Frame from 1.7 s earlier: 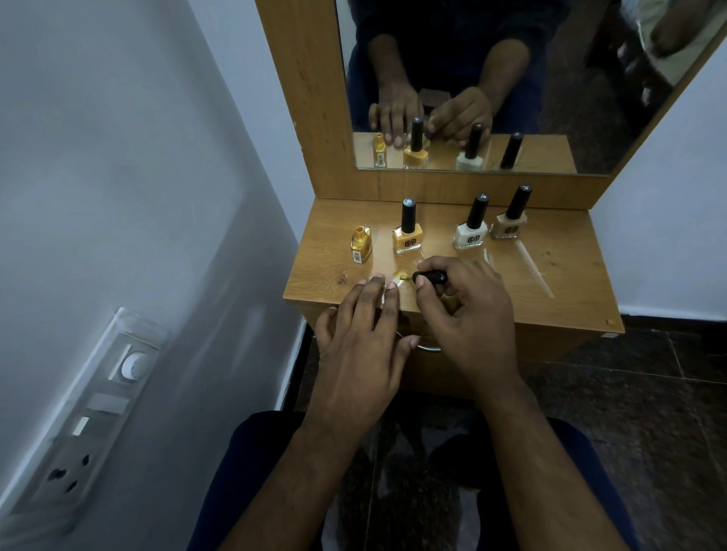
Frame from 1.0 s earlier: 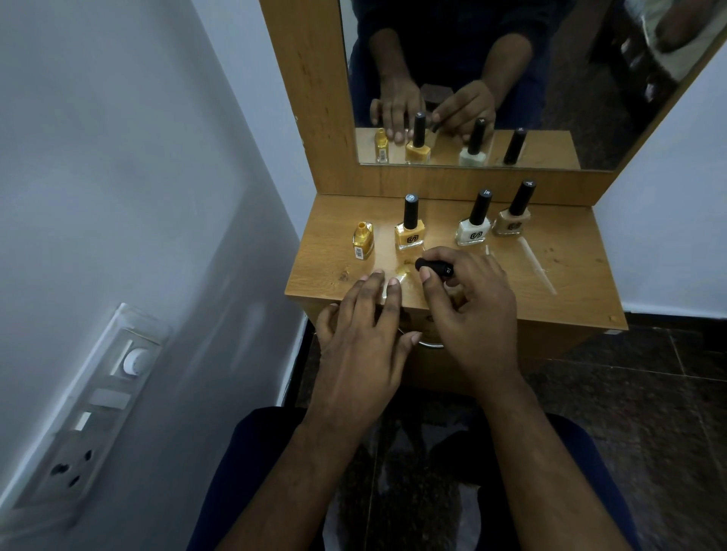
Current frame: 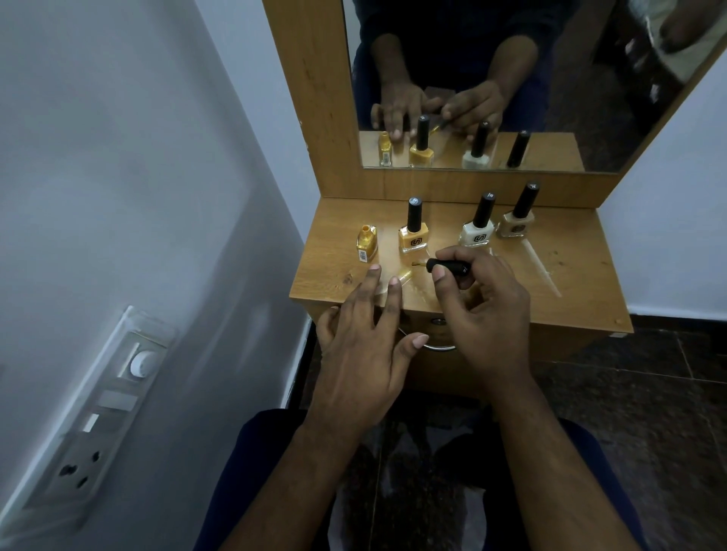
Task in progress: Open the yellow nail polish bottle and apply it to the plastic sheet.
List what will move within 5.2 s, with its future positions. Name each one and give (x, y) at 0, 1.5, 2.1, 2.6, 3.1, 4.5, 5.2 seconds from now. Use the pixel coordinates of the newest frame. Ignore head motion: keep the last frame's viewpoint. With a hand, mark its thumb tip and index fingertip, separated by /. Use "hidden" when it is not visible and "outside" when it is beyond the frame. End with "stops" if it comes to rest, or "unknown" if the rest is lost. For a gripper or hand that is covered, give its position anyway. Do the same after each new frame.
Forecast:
gold nail polish bottle: (366, 244) (364, 242) (370, 269) (379, 274) (383, 272) (395, 267) (411, 272)
black brush cap of gold polish: (449, 267) (429, 254) (428, 268) (421, 271) (413, 275) (425, 272) (432, 270)
left hand: (419, 325)/(394, 278) (372, 250)/(362, 235) (375, 280)/(368, 259) (378, 286)/(376, 257) (366, 283)/(382, 251) (374, 280)/(388, 252) (393, 288)/(411, 248)
right hand: (439, 274)/(439, 257) (424, 263)/(427, 238) (427, 264)/(422, 256) (418, 270)/(415, 260) (415, 281)/(406, 261) (412, 269)/(408, 273) (443, 262)/(435, 272)

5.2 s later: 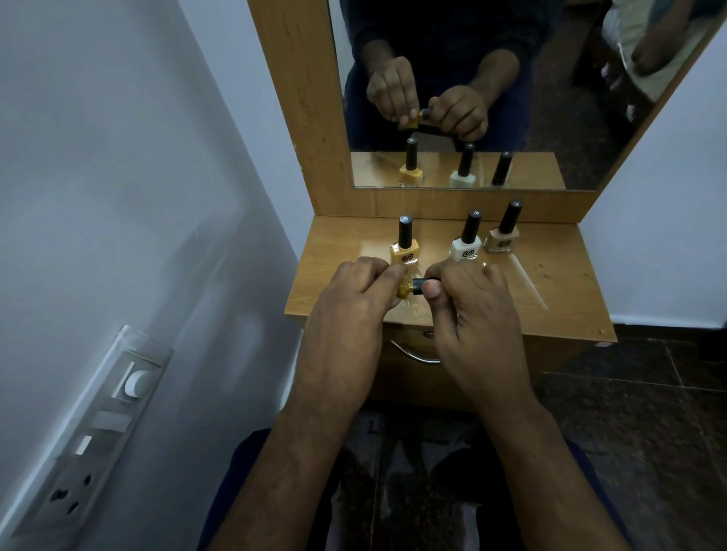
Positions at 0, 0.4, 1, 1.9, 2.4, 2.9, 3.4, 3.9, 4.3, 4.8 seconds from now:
gold nail polish bottle: (403, 289) (405, 290) (404, 293) (395, 289) (407, 288) (392, 290) (398, 290) (394, 289) (396, 289) (390, 295)
black brush cap of gold polish: (424, 286) (425, 289) (428, 299) (427, 293) (422, 300) (416, 300) (414, 314) (411, 297) (420, 297) (403, 300)
left hand: (387, 304)/(403, 265) (388, 305)/(406, 263) (391, 299)/(401, 269) (378, 298)/(389, 270) (394, 295)/(398, 270) (375, 300)/(380, 275) (384, 298)/(388, 278) (380, 292)/(386, 268) (386, 296)/(388, 268) (375, 300)/(382, 272)
right hand: (434, 278)/(427, 287) (436, 279)/(429, 292) (426, 274)/(430, 323) (414, 295)/(416, 279) (430, 270)/(415, 321) (404, 294)/(408, 297) (416, 286)/(396, 327) (419, 273)/(403, 313) (420, 278)/(411, 310) (408, 283)/(419, 332)

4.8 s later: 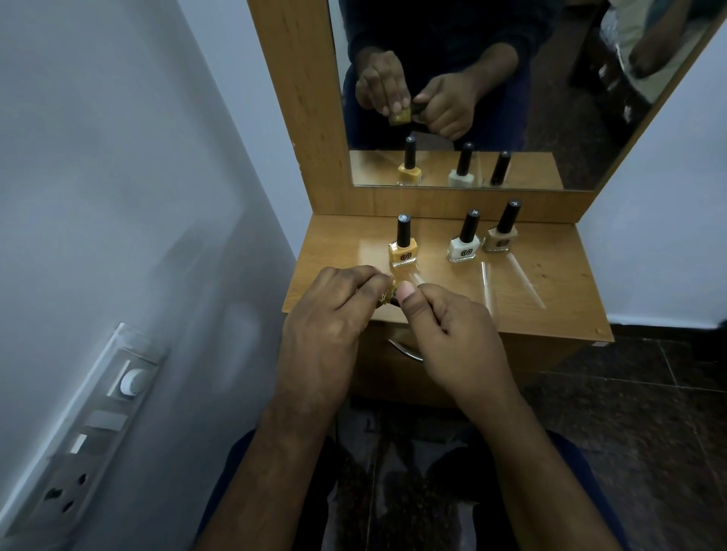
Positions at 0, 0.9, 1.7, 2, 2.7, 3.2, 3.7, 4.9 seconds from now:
gold nail polish bottle: (387, 294) (357, 251) (353, 256) stops
black brush cap of gold polish: (400, 299) (355, 227) (351, 230) stops
yellow nail polish bottle: (402, 253) (402, 253) (402, 253) (402, 253) (409, 361) (363, 490) (393, 523) (395, 527)
black brush cap of yellow polish: (403, 231) (403, 231) (403, 231) (405, 229) (456, 348) (381, 505) outside outside
left hand: (373, 299)/(379, 271) (333, 254)/(347, 243) (341, 251)/(340, 234) (368, 259)/(366, 241) (444, 364)/(415, 305) (421, 490)/(395, 459) (410, 522)/(445, 528) (368, 485)/(415, 490)
right hand: (405, 282)/(416, 331) (356, 220)/(349, 205) (409, 206)/(410, 182) (399, 235)/(397, 209) (443, 329)/(449, 304) (394, 420)/(379, 411) (439, 460)/(406, 464) (394, 479)/(409, 496)

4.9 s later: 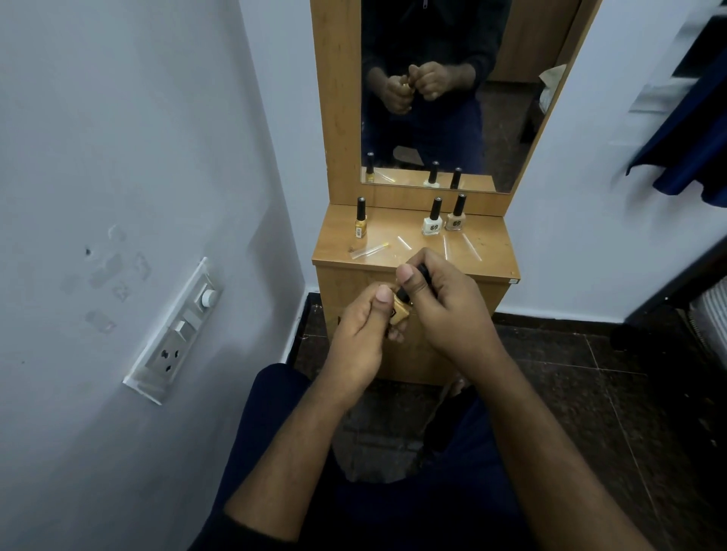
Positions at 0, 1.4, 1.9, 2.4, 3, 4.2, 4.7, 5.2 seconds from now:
yellow nail polish bottle: (398, 311) (366, 327) (366, 326) (373, 327) (377, 326) (377, 280) (410, 219) (413, 216)
black brush cap of yellow polish: (413, 286) (382, 308) (387, 308) (400, 308) (403, 308) (451, 270) (457, 229) (455, 229)
left hand: (387, 284)/(406, 306) (365, 294)/(383, 322) (360, 288)/(374, 324) (365, 290)/(375, 330) (371, 287)/(391, 326) (385, 282)/(374, 268) (416, 222)/(413, 209) (412, 217)/(414, 206)
right hand: (401, 268)/(406, 287) (378, 314)/(370, 307) (385, 317)/(379, 310) (382, 315)/(384, 312) (380, 300)/(390, 319) (441, 258)/(436, 257) (449, 219)/(448, 220) (443, 223)/(445, 220)

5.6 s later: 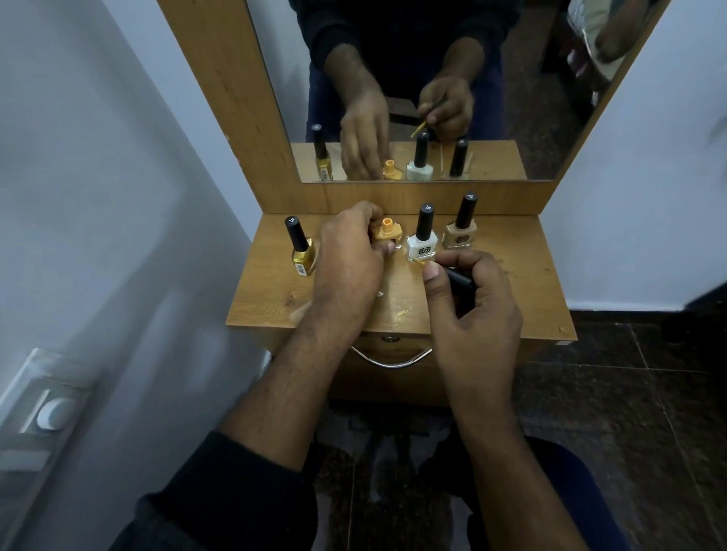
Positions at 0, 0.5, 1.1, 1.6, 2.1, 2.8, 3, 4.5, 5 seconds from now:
black brush cap of yellow polish: (457, 278) (443, 279) (437, 273) (432, 287) (422, 293) (422, 293) (432, 289) (428, 295) (429, 289)
small clear plastic strip: (375, 284) (375, 284) (376, 281) (388, 306) stops
left hand: (390, 239)/(380, 208) (337, 289)/(337, 273) (401, 335)/(387, 303) (408, 364)/(401, 324) (404, 368)/(397, 326) (403, 367)/(398, 324) (402, 367)/(397, 324) stops
right hand: (432, 267)/(440, 256) (420, 274)/(429, 263) (416, 270)/(422, 258) (411, 284)/(411, 278) (401, 289)/(401, 289) (403, 292)/(402, 292) (412, 286)/(411, 285) (407, 294)/(407, 295) (411, 288)/(412, 286)

